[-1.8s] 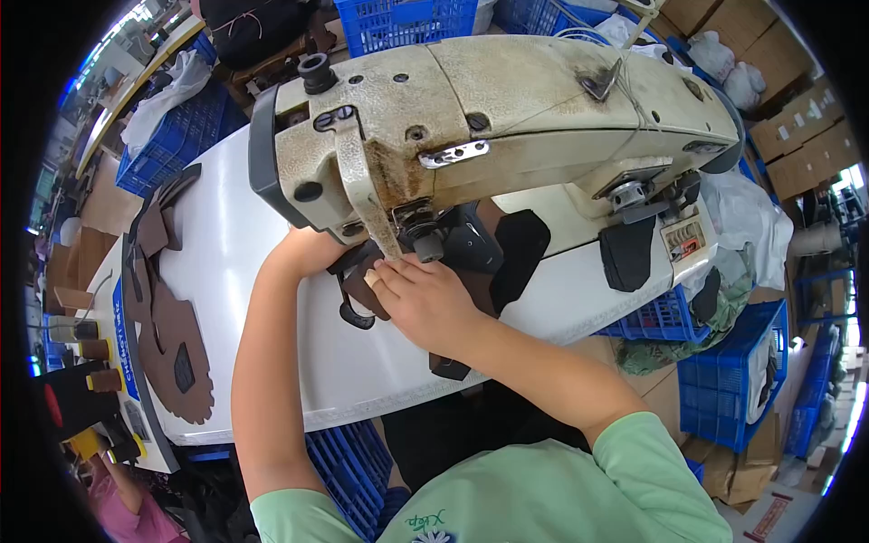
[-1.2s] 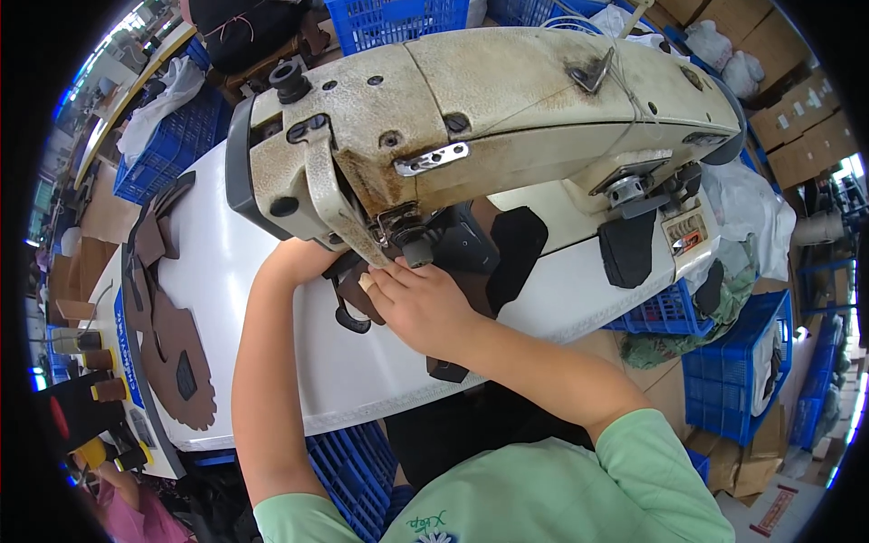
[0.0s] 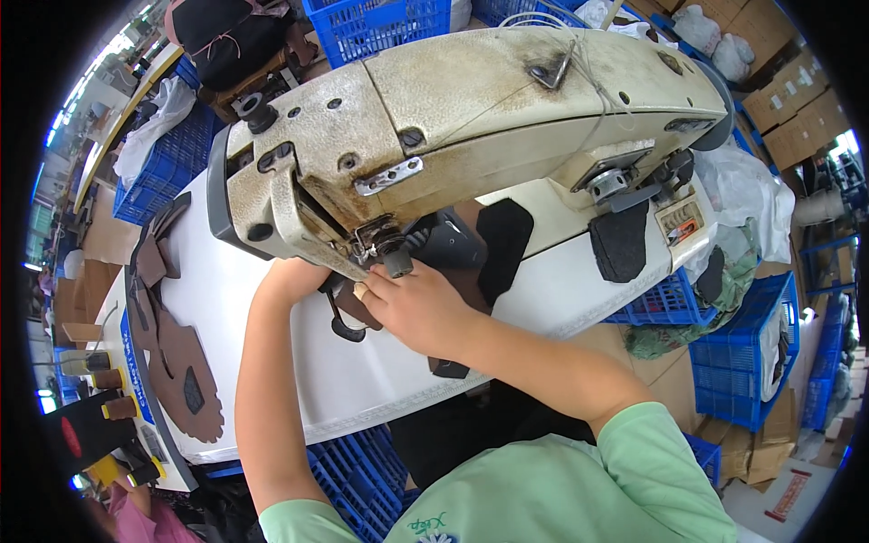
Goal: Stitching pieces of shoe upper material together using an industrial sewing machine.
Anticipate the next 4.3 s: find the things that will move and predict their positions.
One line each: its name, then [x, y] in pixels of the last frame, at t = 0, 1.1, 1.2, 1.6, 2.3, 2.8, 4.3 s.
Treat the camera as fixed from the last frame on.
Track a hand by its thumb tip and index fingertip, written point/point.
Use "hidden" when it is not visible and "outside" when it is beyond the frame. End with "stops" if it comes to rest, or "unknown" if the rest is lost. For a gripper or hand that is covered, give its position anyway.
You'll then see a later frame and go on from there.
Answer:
brown and black shoe upper: [432, 265] [365, 260] [364, 261] [363, 273] [361, 274] [353, 271] [331, 264]
left hand: [338, 249]/[341, 240] [329, 306]/[353, 270] [332, 309]/[350, 275] [338, 316]/[353, 278] [339, 311]/[348, 278] [340, 311]/[347, 281] [346, 299]/[353, 279]
right hand: [383, 306]/[367, 285] [401, 306]/[391, 279] [397, 306]/[389, 281] [413, 297]/[398, 278] [415, 294]/[397, 279] [414, 292]/[396, 279] [404, 262]/[396, 257]

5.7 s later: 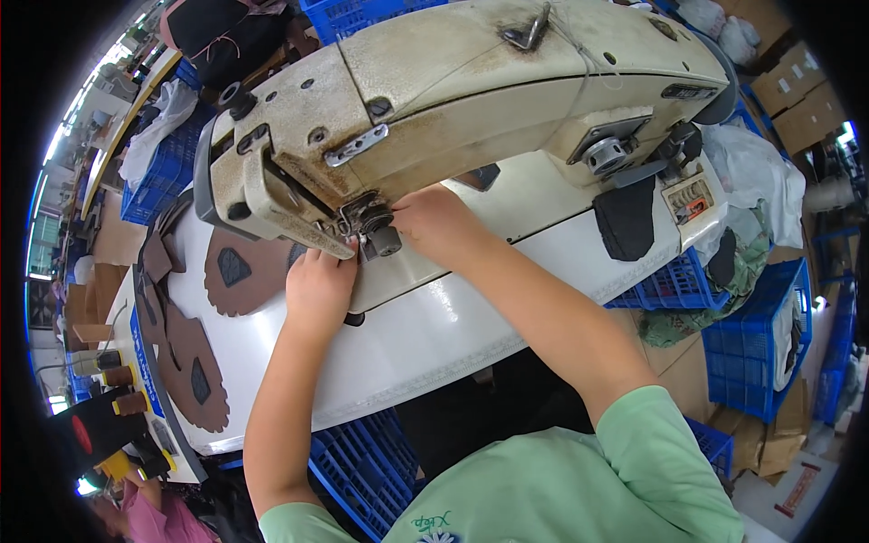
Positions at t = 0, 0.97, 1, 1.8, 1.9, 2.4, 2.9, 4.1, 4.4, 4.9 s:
brown and black shoe upper: [319, 238] [305, 247] [305, 247] [283, 251] [290, 238] [283, 243] [285, 253] [279, 281] [278, 284] [255, 306]
orange thread snips: [693, 209] [693, 209] [693, 209] [693, 209] [693, 209] [693, 209] [693, 209] [317, 302] [316, 337] [363, 284]
gray sewing machine handwheel: [722, 88] [722, 88] [722, 88] [722, 88] [721, 84] [697, 82] [705, 84] [717, 80] stops
left hand: [346, 261]/[349, 250] [342, 264]/[350, 243] [342, 264]/[351, 243] [325, 269]/[338, 245] [337, 256]/[351, 233] [333, 260]/[345, 236] [323, 263]/[333, 235] [363, 258]/[347, 240] [380, 254]/[358, 229] [320, 302]/[298, 277]
right hand: [402, 228]/[387, 229] [397, 230]/[380, 227] [397, 231]/[380, 227] [693, 103]/[682, 92] [752, 60]/[745, 53] [693, 115]/[691, 112] [715, 74]/[707, 80] [297, 310]/[308, 224] [316, 271]/[317, 225] [390, 290]/[371, 256]

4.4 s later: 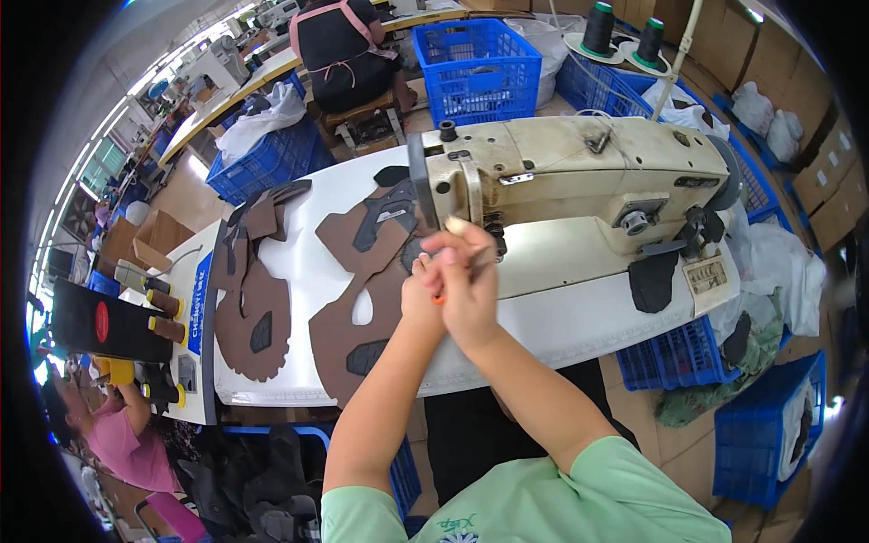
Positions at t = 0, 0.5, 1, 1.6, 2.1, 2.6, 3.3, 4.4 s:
brown and black shoe upper: [369, 278] [344, 288] [343, 287] [340, 298] [333, 292] [330, 285] [329, 280] [298, 329]
orange thread snips: [440, 288] [454, 287] [419, 270] [687, 265] [693, 284] [693, 272] stops
black fabric patch: hidden hidden hidden hidden hidden [712, 221] [708, 218] [351, 324]
left hand: [461, 280]/[447, 257] [401, 303]/[389, 277] [398, 304]/[389, 280] [383, 303]/[381, 282] [397, 306]/[386, 284] [375, 303]/[369, 283] [373, 303]/[368, 283] [353, 386]/[342, 361]
right hand: [447, 251]/[451, 226] [468, 302]/[460, 273] [427, 291]/[424, 263] [682, 273]/[679, 260] [692, 292]/[689, 281] [689, 284]/[688, 257] [693, 221]/[708, 215] [369, 364]/[361, 337]

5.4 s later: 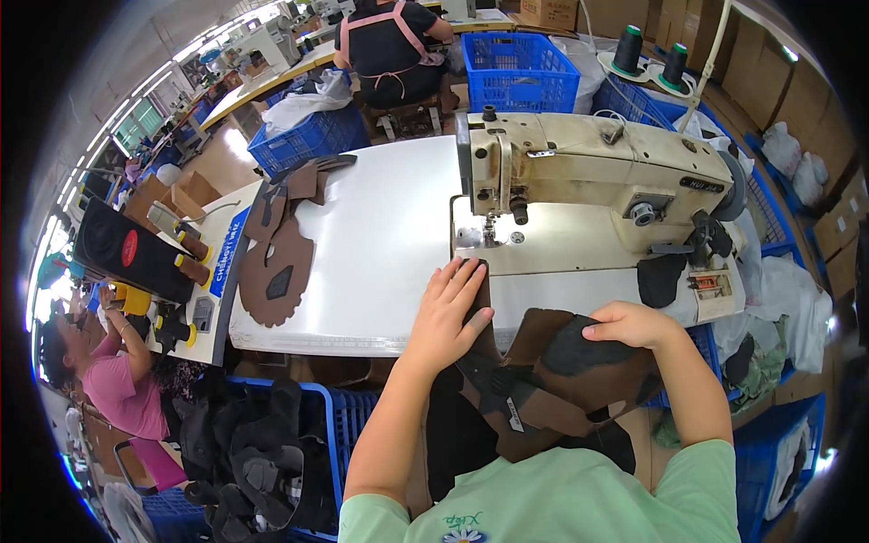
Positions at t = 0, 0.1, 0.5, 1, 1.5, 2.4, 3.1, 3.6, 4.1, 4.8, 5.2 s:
brown and black shoe upper: [530, 387] [533, 381] [539, 368] [529, 353] [524, 350] [523, 349] [522, 347] [525, 346] [519, 352] stops
black fabric patch: [577, 346] [583, 343] [588, 326] [515, 272] [507, 275] [507, 271] [506, 269] [507, 265] [501, 267] [500, 261] [500, 259]
left hand: [490, 310]/[482, 269] [495, 307]/[486, 269] [496, 297]/[481, 271] [484, 281]/[471, 254] [478, 247]/[467, 248] [476, 255]/[470, 253] [455, 267]/[460, 255] [480, 284]/[475, 255] [478, 286]/[482, 259] unknown
right hand: [581, 330]/[593, 345] [588, 329]/[600, 343] [594, 316]/[600, 320] [516, 279]/[509, 267] [505, 293]/[505, 282] [503, 293]/[504, 281] [501, 292]/[503, 279] [502, 294]/[507, 272] stops

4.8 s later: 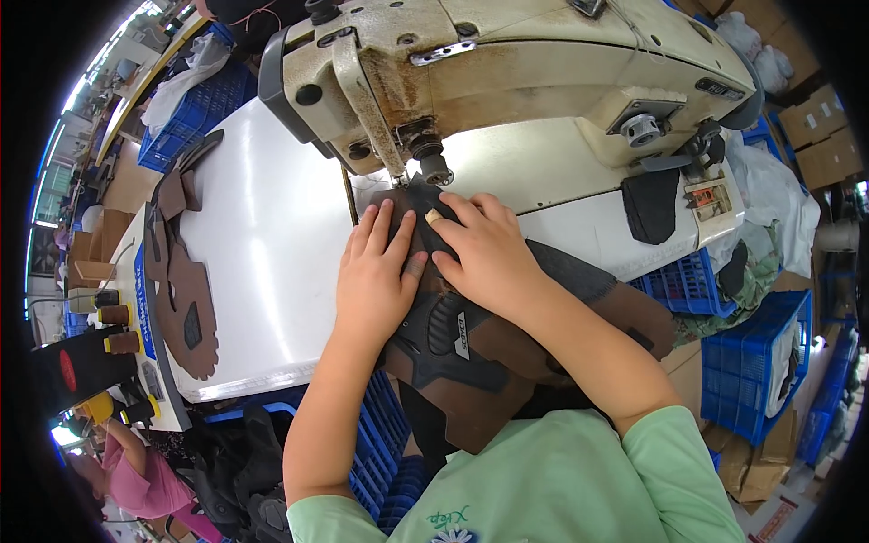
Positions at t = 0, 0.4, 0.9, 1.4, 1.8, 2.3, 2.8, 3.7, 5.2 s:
brown and black shoe upper: [478, 330] [479, 331] [475, 321] [476, 322] [475, 322] [477, 323] [475, 323] [465, 304] [456, 274]
black fabric patch: [424, 224] [423, 222] [418, 216] [419, 217] [420, 217] [420, 218] [428, 216] [429, 202] [428, 187]
right hand: [442, 256]/[438, 217] [444, 258]/[438, 219] [436, 244]/[431, 207] [437, 246]/[430, 209] [439, 247]/[433, 209] [434, 243]/[428, 208] [434, 243]/[431, 225] [435, 240]/[432, 220] [424, 226]/[426, 203]

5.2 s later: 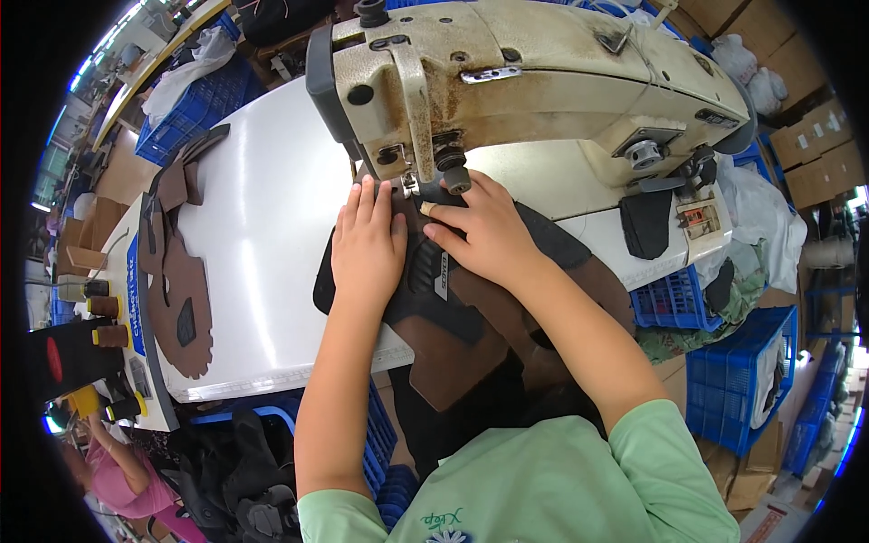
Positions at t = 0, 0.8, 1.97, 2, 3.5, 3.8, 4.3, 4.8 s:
brown and black shoe upper: [459, 282] [459, 287] [452, 264] [453, 265] [426, 267] [383, 268] [356, 260] [345, 254]
black fabric patch: [437, 197] [447, 183] hidden hidden [471, 160] [468, 167] [471, 166] [476, 165]
left hand: [396, 217]/[381, 185] [387, 212]/[375, 189] [385, 193]/[375, 170] [386, 195]/[374, 171] [351, 264]/[320, 230] [305, 266]/[292, 225] [444, 268]/[419, 211] [427, 270]/[422, 235]
right hand: [431, 234]/[433, 212] [426, 246]/[432, 217] [432, 220]/[428, 185] [431, 220]/[428, 185] [434, 221]/[444, 202] [425, 227]/[420, 208] [432, 215]/[421, 205] [436, 219]/[428, 200]

